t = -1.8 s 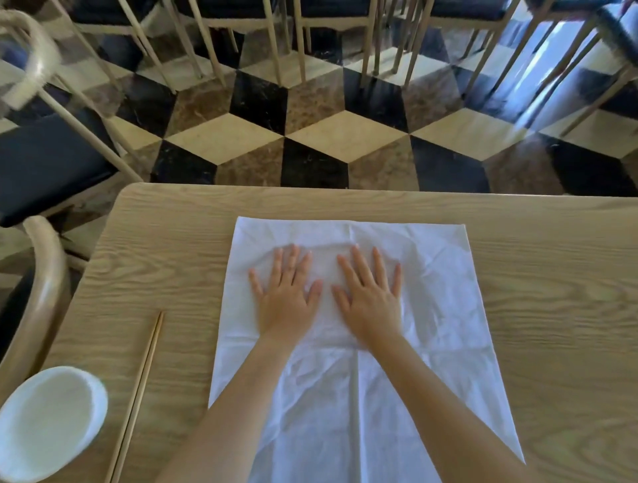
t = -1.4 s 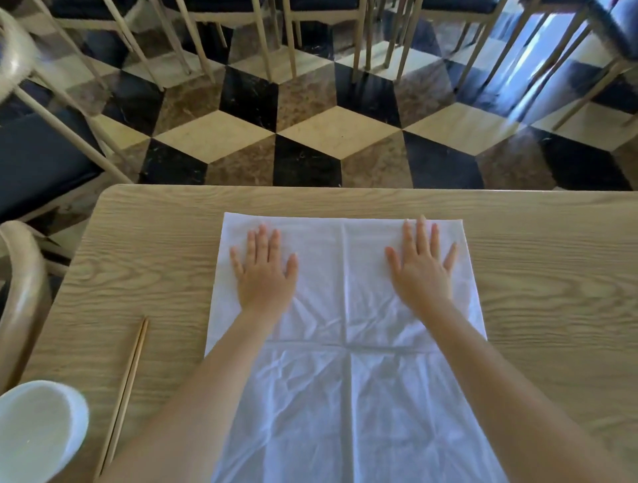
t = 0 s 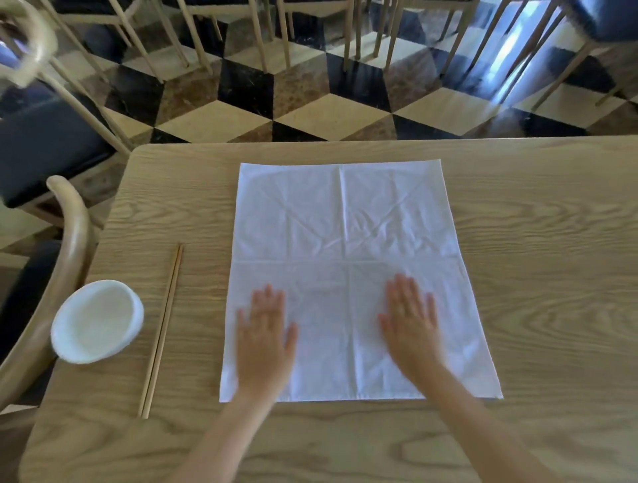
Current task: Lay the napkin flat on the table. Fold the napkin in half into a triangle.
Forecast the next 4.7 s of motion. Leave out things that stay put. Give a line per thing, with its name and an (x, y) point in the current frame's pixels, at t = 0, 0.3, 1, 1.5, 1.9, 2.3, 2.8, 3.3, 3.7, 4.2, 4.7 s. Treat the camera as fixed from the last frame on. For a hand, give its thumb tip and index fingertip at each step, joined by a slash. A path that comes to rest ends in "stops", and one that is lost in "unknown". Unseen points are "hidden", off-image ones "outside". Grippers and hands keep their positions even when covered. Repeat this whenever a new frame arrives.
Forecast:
white cloth napkin: (348, 262) (346, 263) (348, 268) (329, 271) (319, 256) (289, 232) (288, 243) (288, 240) (297, 232) (307, 234) (301, 220)
left hand: (291, 324)/(276, 295) (284, 357)/(273, 324) (291, 360)/(273, 321) (371, 317)/(371, 320) (287, 246)/(287, 246) (242, 209)/(246, 201) (232, 210)/(230, 199) (232, 206)/(230, 194) (265, 217)/(254, 200) (263, 215)/(251, 195) (271, 292)/(256, 268)
right hand: (382, 310)/(394, 284) (374, 360)/(378, 326) (476, 390)/(463, 375) (361, 286)/(361, 287) (295, 198)/(297, 203) (253, 155)/(260, 167) (253, 160)/(252, 168) (254, 156)/(256, 163) (257, 152)/(253, 150) (340, 182)/(343, 161) (317, 257)/(314, 237)

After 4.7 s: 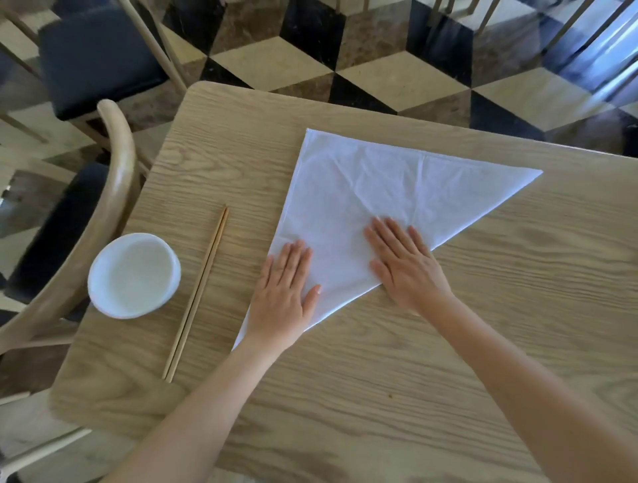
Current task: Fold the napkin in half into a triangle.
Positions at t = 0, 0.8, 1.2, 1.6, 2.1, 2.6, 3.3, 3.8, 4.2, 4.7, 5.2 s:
white cloth napkin: (364, 209) (365, 220) (381, 213) (377, 205) (383, 196) stops
left hand: (315, 282)/(302, 251) (247, 351)/(265, 339) (229, 257)/(239, 252) (269, 154)/(258, 138) (312, 140)/(308, 132) (318, 137)/(313, 125) (360, 220)/(345, 182) (341, 195)/(318, 163) (348, 200)/(357, 173) (349, 196)/(338, 157) (334, 173)/(321, 138)
right hand: (373, 256)/(373, 230) (391, 295)/(385, 274) (399, 281)/(397, 275) (398, 267)/(399, 268) (401, 266)/(400, 273) (400, 263)/(401, 273) (397, 266)/(403, 275) (401, 265)/(403, 273) (398, 277)/(391, 264) (351, 261)/(363, 234) (388, 285)/(376, 251)

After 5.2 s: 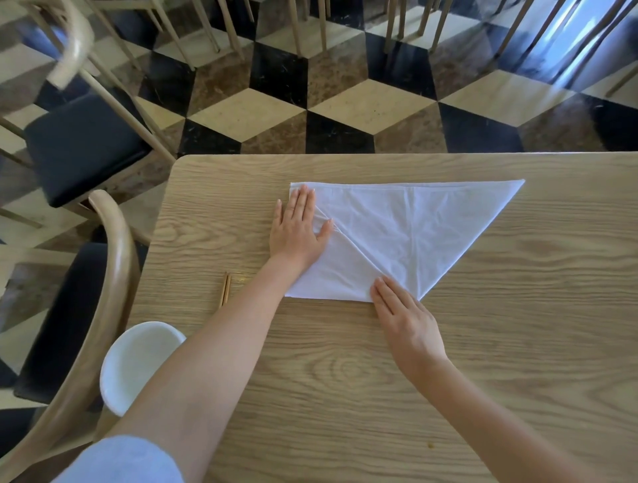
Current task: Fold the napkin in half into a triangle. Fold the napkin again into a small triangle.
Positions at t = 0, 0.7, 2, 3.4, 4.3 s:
white cloth napkin: (381, 234) (407, 280) (438, 270) (430, 298) (439, 300)
left hand: (327, 220)/(307, 189) (350, 314)/(319, 286) (422, 317)/(423, 286) (356, 311)/(370, 297) (401, 320)/(395, 291)
right hand: (403, 323)/(383, 292) (472, 320)/(458, 316) (492, 286)/(526, 267) (496, 290)/(527, 273) (507, 291)/(534, 270)

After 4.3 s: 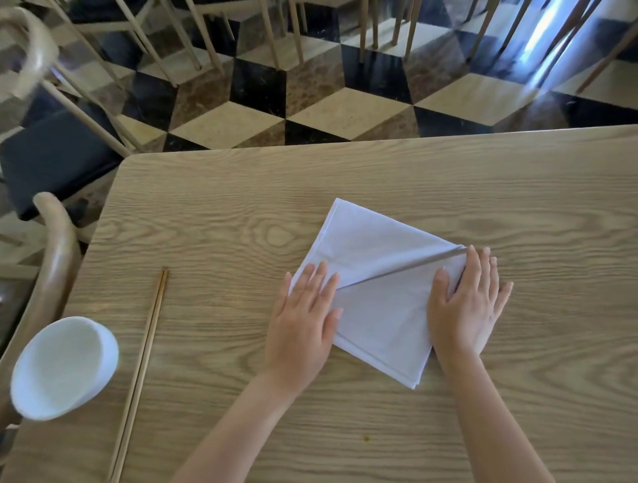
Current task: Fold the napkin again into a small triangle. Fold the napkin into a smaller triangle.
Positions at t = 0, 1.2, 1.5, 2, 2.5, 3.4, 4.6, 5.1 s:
white cloth napkin: (377, 284) (372, 282) (376, 284) (372, 282) (350, 314) (363, 309) (361, 275) (341, 335)
left hand: (334, 305)/(330, 276) (312, 294)/(327, 286) (321, 300)/(330, 287) (342, 242)/(334, 232) (261, 300)/(262, 292) (282, 279)/(283, 262) (233, 246)/(230, 240) (268, 295)/(262, 297)
right hand: (446, 271)/(474, 249) (429, 271)/(419, 266) (411, 337)/(419, 312) (407, 365)/(426, 338) (443, 324)/(444, 309) (452, 297)/(457, 288) (493, 257)/(498, 266) (427, 306)/(419, 309)

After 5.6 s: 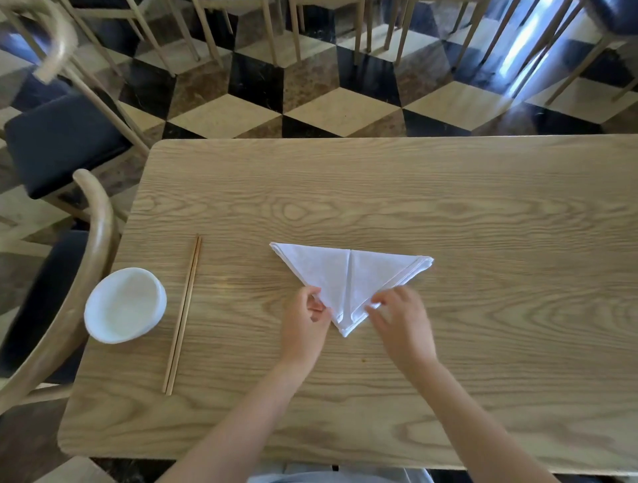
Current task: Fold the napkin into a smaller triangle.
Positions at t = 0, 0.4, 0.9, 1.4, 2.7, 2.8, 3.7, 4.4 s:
white cloth napkin: (349, 280) (348, 280) (350, 281) (349, 280) (333, 280) (335, 290) (323, 274) (324, 276)
left hand: (332, 310)/(323, 291) (335, 311)/(334, 298) (339, 313)/(336, 301) (342, 315)/(345, 319) (382, 250)/(366, 249) (356, 249)/(356, 246) (280, 269)/(286, 265) (270, 268)/(282, 263)
right hand: (369, 307)/(374, 303) (352, 322)/(353, 324) (353, 320)/(356, 325) (356, 331)/(353, 332) (356, 323)/(353, 328) (356, 321)/(354, 324) (378, 317)/(369, 311) (367, 316)/(360, 302)

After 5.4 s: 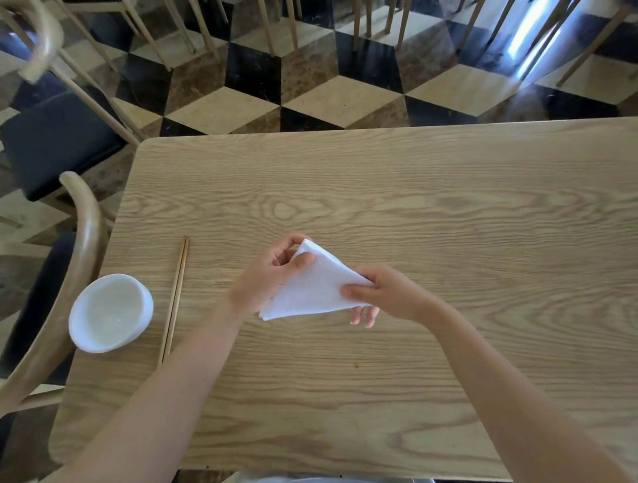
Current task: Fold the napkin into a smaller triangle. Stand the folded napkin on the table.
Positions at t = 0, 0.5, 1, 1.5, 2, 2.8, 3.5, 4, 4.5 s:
white cloth napkin: (314, 286) (339, 281) (336, 293) (337, 292) (337, 292) (337, 292) (340, 290) (342, 291) (348, 271)
left hand: (314, 255)/(316, 248) (322, 310)/(333, 309) (294, 305)/(301, 313) (291, 325)/(286, 307) (294, 311)/(291, 303) (282, 303)/(281, 309) (317, 297)/(307, 270) (348, 271)/(337, 274) (352, 236)/(351, 238)
right hand: (342, 290)/(339, 296) (367, 283)/(383, 290) (378, 305)/(390, 308) (377, 305)/(391, 311) (377, 306)/(392, 313) (386, 300)/(395, 301) (364, 318)/(374, 286) (375, 318)/(381, 291) (385, 282)/(383, 306)

